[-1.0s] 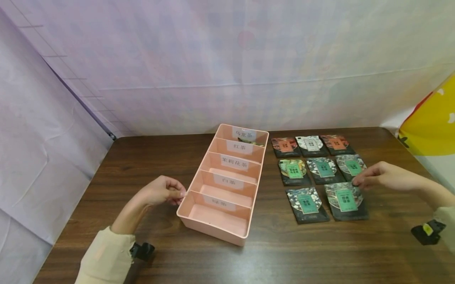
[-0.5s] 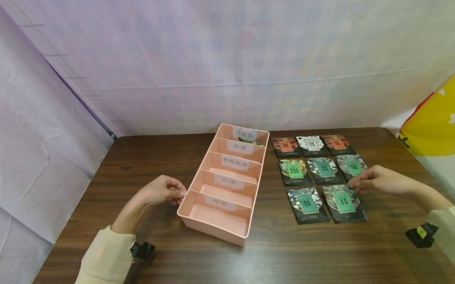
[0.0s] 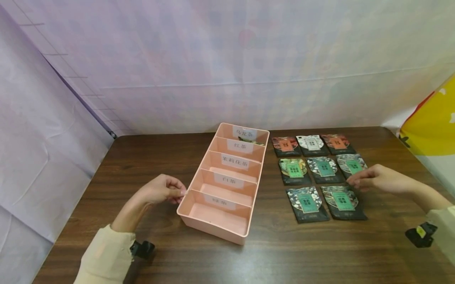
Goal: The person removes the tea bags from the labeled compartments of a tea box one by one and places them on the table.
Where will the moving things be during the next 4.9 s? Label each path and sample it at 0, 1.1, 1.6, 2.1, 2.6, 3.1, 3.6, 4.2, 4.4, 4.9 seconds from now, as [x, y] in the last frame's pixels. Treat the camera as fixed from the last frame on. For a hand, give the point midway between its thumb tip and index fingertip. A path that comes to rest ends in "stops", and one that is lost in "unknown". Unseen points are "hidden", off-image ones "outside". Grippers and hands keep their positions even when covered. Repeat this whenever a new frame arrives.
right hand: [354, 181] [342, 170] [332, 164] [319, 158] [306, 155] [293, 152] [281, 147] [270, 145] stops

